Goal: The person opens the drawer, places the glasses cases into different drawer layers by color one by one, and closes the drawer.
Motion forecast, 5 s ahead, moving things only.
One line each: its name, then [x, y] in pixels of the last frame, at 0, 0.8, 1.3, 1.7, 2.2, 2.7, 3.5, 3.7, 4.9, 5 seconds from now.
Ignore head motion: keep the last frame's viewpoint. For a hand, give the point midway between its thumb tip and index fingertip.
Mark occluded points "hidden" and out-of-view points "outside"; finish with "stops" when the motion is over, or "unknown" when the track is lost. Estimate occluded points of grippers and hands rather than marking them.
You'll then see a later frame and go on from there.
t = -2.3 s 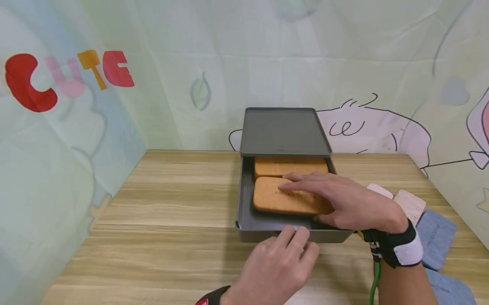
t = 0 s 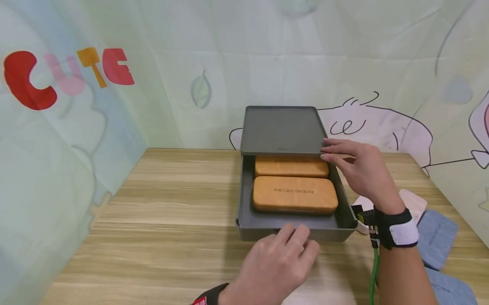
dark gray drawer with white knob: [293, 219] [295, 213] [296, 211] [295, 207] [293, 200] [291, 195] [289, 189] [289, 187] [289, 181] [289, 181]
left hand: [295, 242] [294, 236] [295, 233] [291, 228] [287, 218] [284, 212] [283, 206] [283, 205] [282, 191] [282, 190]
right hand: [314, 153] [314, 153] [314, 153] [314, 153] [314, 153] [315, 153] [314, 149] [314, 148] [310, 163] [310, 164]

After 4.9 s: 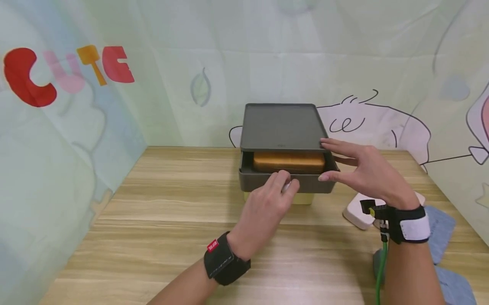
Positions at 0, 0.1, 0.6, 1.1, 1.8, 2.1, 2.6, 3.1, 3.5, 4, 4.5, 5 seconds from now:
dark gray drawer with white knob: [289, 178] [289, 177] [288, 173] [287, 171] [286, 167] [286, 165] [285, 162] stops
left hand: [282, 187] [282, 187] [280, 183] [280, 179] [283, 179] [283, 177] [282, 175] [281, 174] [280, 174] [275, 184] stops
right hand: [310, 160] [310, 161] [308, 160] [307, 159] [307, 158] [308, 157] [307, 155] [308, 153] [309, 154] [310, 154] [312, 154] [318, 147]

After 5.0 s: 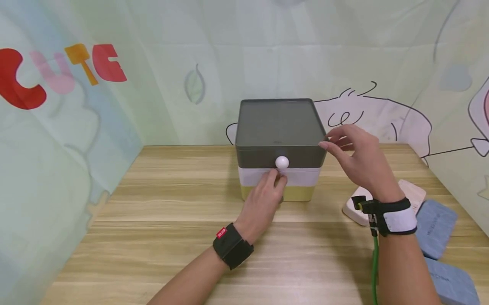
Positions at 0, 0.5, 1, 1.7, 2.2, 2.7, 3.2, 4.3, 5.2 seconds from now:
white drawer: [280, 177] [279, 179] [278, 181] [278, 182] [278, 184] [278, 185] [278, 186] [278, 188] [279, 191]
pale pink glasses case: [364, 202] [364, 202] [364, 202] [364, 202] [364, 202] [364, 201] [363, 200] [357, 192] [354, 184]
left hand: [270, 184] [270, 185] [270, 186] [270, 188] [271, 190] [270, 194] [271, 198] [274, 203] [274, 209]
right hand: [315, 143] [340, 149] [350, 167] [350, 190] [349, 187] [345, 187] [347, 187] [345, 182] [343, 181]

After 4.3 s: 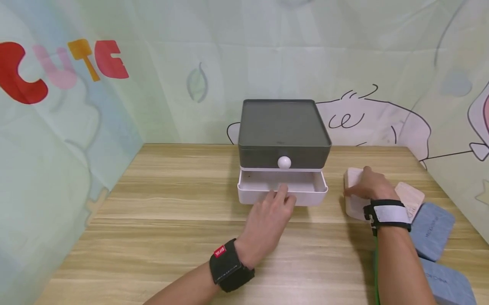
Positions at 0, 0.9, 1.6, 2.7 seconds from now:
pale pink glasses case: [359, 193] [356, 185] [357, 168] [362, 161]
left hand: [276, 203] [275, 209] [276, 215] [276, 221]
right hand: [345, 183] [344, 182] [346, 163] [351, 155]

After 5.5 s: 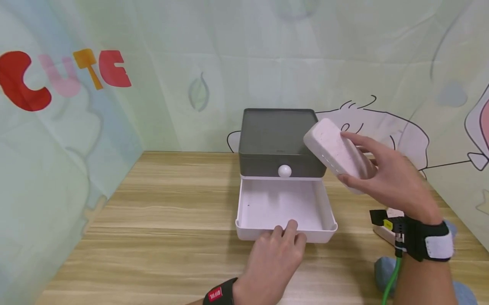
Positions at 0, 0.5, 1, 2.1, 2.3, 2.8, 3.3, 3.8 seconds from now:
white drawer: [285, 211] [286, 212] [286, 215] [287, 220] stops
pale pink glasses case: [340, 156] [335, 155] [327, 158] [305, 175] [299, 178] [288, 188] [281, 194] [281, 198]
left hand: [279, 242] [282, 244] [286, 247] [289, 257] stops
right hand: [330, 156] [326, 158] [321, 163] [299, 180] [293, 184] [280, 192] [272, 198] [274, 202]

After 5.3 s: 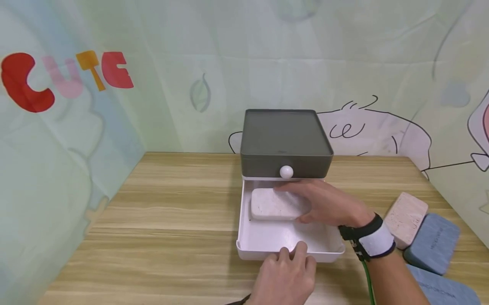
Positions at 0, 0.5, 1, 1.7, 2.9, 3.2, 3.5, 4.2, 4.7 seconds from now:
pale pink glasses case: [284, 204] [285, 203] [285, 203] [286, 203] [285, 202] [284, 201] [280, 194] stops
right hand: [277, 205] [277, 207] [278, 206] [282, 208] [282, 210] [276, 210] [275, 206] [275, 204] [289, 194]

